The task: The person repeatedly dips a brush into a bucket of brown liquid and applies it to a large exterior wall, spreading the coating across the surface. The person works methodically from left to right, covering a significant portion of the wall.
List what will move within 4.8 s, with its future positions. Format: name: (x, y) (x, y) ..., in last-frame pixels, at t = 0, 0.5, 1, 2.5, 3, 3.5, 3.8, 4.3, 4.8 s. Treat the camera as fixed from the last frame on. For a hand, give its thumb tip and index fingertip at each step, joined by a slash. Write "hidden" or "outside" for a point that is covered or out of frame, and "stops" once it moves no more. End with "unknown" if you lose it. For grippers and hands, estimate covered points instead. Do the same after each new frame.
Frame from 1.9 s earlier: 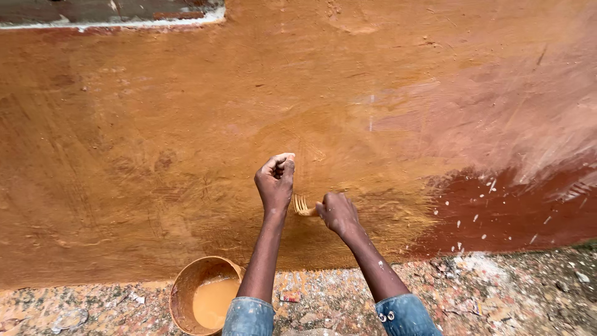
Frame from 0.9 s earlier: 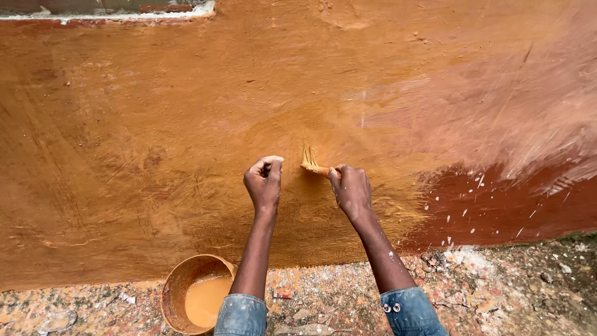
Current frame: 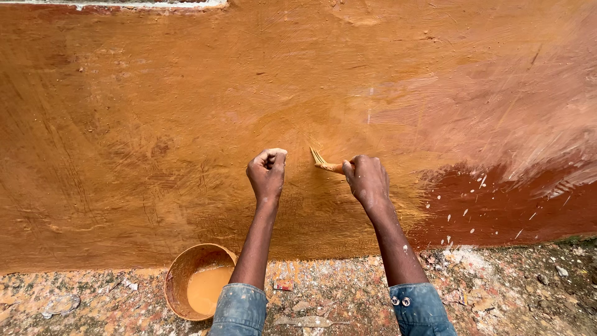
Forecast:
paint-covered brush with orange handle: (329, 166) (334, 166) (336, 152) (209, 281) (287, 143) (494, 130) (501, 119) (347, 89) (480, 100)
left hand: (281, 154)/(285, 154) (277, 153)/(280, 153) (273, 152)/(277, 153) (209, 209)/(207, 212) (236, 129)/(236, 130) (316, 142)/(313, 139) (314, 139)/(312, 137) (293, 139)/(293, 138) (302, 141)/(300, 136)
right hand: (345, 165)/(347, 171) (350, 164)/(352, 171) (355, 154)/(354, 156) (221, 283)/(224, 280) (308, 153)/(306, 138) (510, 144)/(521, 134) (507, 141)/(526, 127) (370, 117)/(380, 102) (502, 127)/(516, 116)

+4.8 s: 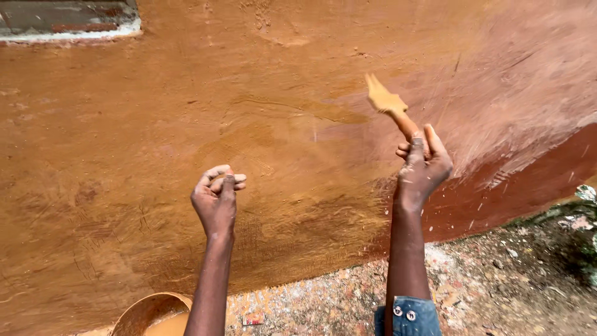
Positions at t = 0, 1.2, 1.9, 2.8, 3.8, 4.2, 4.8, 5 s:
paint-covered brush with orange handle: (396, 111) (339, 145) (270, 168) (394, 129) (295, 141) (353, 117) (212, 232) (177, 281)
left hand: (230, 172)/(228, 167) (234, 179)/(207, 162) (227, 176)/(226, 167) (226, 173)/(224, 167) (227, 167)/(225, 162) (234, 166)/(230, 161) (172, 225)/(161, 223) (140, 258)/(128, 263)
right hand: (417, 135)/(428, 123) (344, 155)/(338, 154) (280, 176)/(275, 175) (382, 145)/(382, 150) (312, 150)/(307, 159) (341, 140)/(353, 143) (219, 234)/(219, 225) (193, 278)/(186, 274)

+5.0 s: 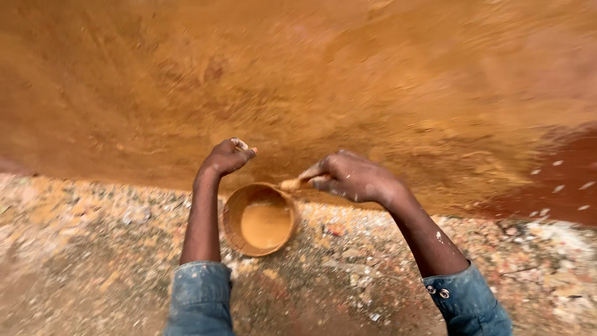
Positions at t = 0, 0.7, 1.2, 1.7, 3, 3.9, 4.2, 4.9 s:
paint-covered brush with orange handle: (295, 185) (257, 212) (238, 226) (389, 102) (512, 173) (515, 146) (493, 221) outside
left hand: (255, 152)/(243, 155) (231, 203)/(228, 203) (241, 175)/(228, 161) (366, 84)/(350, 45) (528, 121)/(533, 76) (526, 116)/(514, 76) (522, 124)/(507, 89) (500, 100)/(481, 77)
right hand: (311, 186)/(302, 180) (262, 233)/(263, 235) (255, 234)/(255, 234) (426, 115)/(414, 109) (550, 175)/(543, 174) (541, 184)/(531, 157) (498, 216)/(500, 218) outside

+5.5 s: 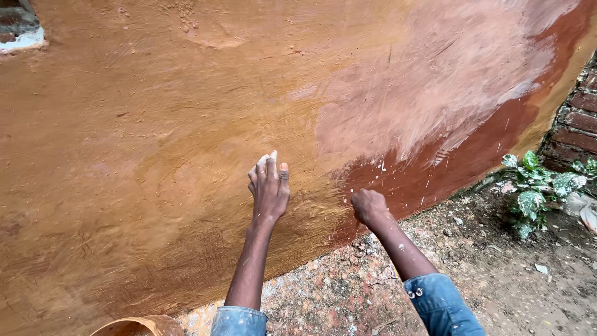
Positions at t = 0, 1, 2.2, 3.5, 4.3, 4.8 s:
paint-covered brush with orange handle: hidden hidden (323, 183) (293, 245) (333, 202) (304, 220)
left hand: (286, 165)/(274, 152) (294, 167)/(285, 156) (290, 168)/(285, 160) (300, 171)/(292, 163) (295, 170)/(288, 162) (294, 176)/(286, 169)
right hand: (358, 220)/(365, 211) (356, 205)/(366, 208) (344, 205)/(342, 186) (289, 246)/(301, 253) (336, 212)/(335, 216) (313, 226)/(313, 233)

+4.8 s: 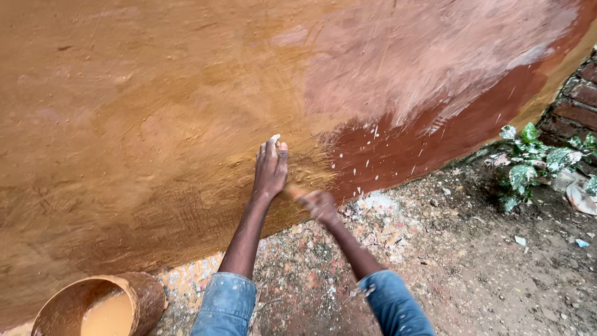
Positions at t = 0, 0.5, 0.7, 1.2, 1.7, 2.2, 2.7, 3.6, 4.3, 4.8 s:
paint-covered brush with orange handle: (295, 191) (350, 178) (284, 207) (329, 184) (311, 197) (316, 195) (356, 173) (374, 140) (341, 187) (334, 143)
left hand: (284, 144)/(276, 135) (286, 148)/(278, 139) (286, 149)/(279, 140) (288, 154)/(281, 144) (289, 155)/(281, 145) (292, 156)/(283, 146) (302, 162)/(290, 149) (306, 159)/(292, 144) (306, 159)/(293, 145) (316, 161)/(303, 145)
right hand: (304, 198)/(304, 205) (349, 192)/(347, 196) (289, 209)/(290, 215) (336, 192)/(333, 194) (318, 208)/(318, 210) (324, 203)/(322, 209) (356, 191)/(354, 190) (377, 156)/(374, 162) (353, 191)/(358, 199) (342, 153)/(348, 154)

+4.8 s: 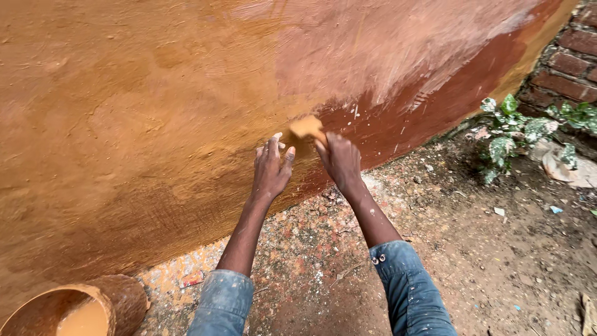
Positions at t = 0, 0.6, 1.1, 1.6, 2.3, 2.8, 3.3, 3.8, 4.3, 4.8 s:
paint-covered brush with orange handle: (311, 130) (319, 148) (326, 178) (328, 87) (328, 179) (304, 190) (316, 185) (291, 210) (344, 185) (283, 227)
left hand: (293, 150)/(278, 134) (289, 152)/(276, 137) (287, 154)/(273, 139) (292, 150)/(278, 135) (289, 152)/(275, 138) (286, 152)/(273, 139) (287, 157)/(273, 145) (291, 162)/(277, 152) (290, 166)/(278, 154) (295, 165)/(283, 153)
right hand: (319, 140)/(326, 140) (327, 158)/(332, 157) (330, 175)/(340, 185) (339, 112)/(347, 107) (340, 187)/(345, 197) (318, 201)/(315, 202) (328, 192)/(324, 193) (302, 212)/(300, 212) (340, 194)/(342, 201) (288, 227)/(287, 227)

